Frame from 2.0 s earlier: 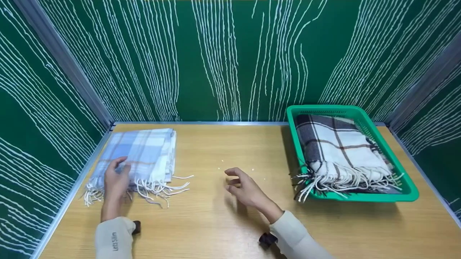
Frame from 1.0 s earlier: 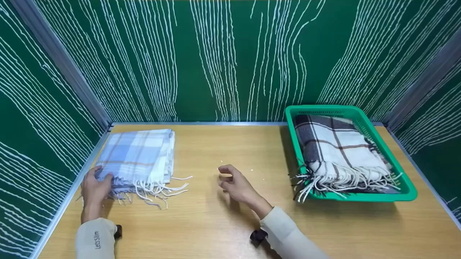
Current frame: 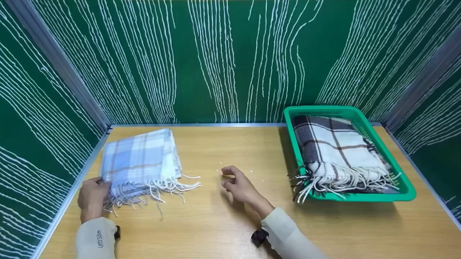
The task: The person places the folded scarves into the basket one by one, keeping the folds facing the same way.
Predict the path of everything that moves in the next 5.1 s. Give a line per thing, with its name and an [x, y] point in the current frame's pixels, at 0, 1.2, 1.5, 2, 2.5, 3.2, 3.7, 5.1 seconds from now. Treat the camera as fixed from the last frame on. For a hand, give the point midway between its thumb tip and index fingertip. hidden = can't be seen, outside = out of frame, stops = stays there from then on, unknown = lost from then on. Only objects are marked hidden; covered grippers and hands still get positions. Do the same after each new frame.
folded light blue plaid scarf: [142, 165] [147, 170] [151, 172] [154, 174] [158, 177] [162, 180] [168, 182] [181, 185]
left hand: [114, 179] [121, 181] [124, 182] [128, 183] [131, 184] [135, 185] [140, 187] [154, 184]
right hand: [231, 175] [223, 170] [221, 171] [217, 173] [214, 176] [210, 177] [211, 177] [224, 179]

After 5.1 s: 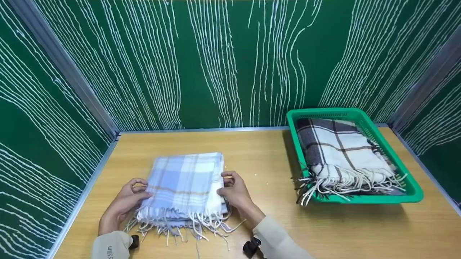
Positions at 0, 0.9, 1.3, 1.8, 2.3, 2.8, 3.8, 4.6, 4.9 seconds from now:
folded light blue plaid scarf: [186, 189] [193, 188] [200, 186] [208, 179] [219, 170] [232, 163] [266, 152] [292, 141] [306, 140]
left hand: [160, 188] [170, 184] [176, 181] [184, 174] [194, 165] [206, 160] [236, 148] [258, 136] [272, 135]
right hand: [228, 183] [236, 178] [243, 176] [252, 170] [265, 162] [280, 153] [317, 142] [351, 130] [365, 128]

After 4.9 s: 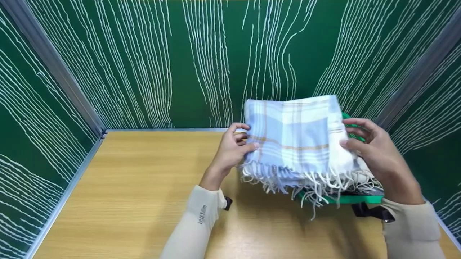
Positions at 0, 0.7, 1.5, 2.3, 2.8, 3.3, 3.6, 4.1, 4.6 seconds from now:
folded light blue plaid scarf: [297, 141] [317, 143] [333, 144] [335, 151] [331, 153] stops
left hand: [263, 136] [285, 139] [302, 142] [310, 152] [312, 157] [311, 162] [299, 162] [261, 159] [237, 160]
right hand: [351, 131] [369, 132] [384, 132] [387, 142] [376, 152] [373, 158] [377, 156] [368, 147] [341, 144]

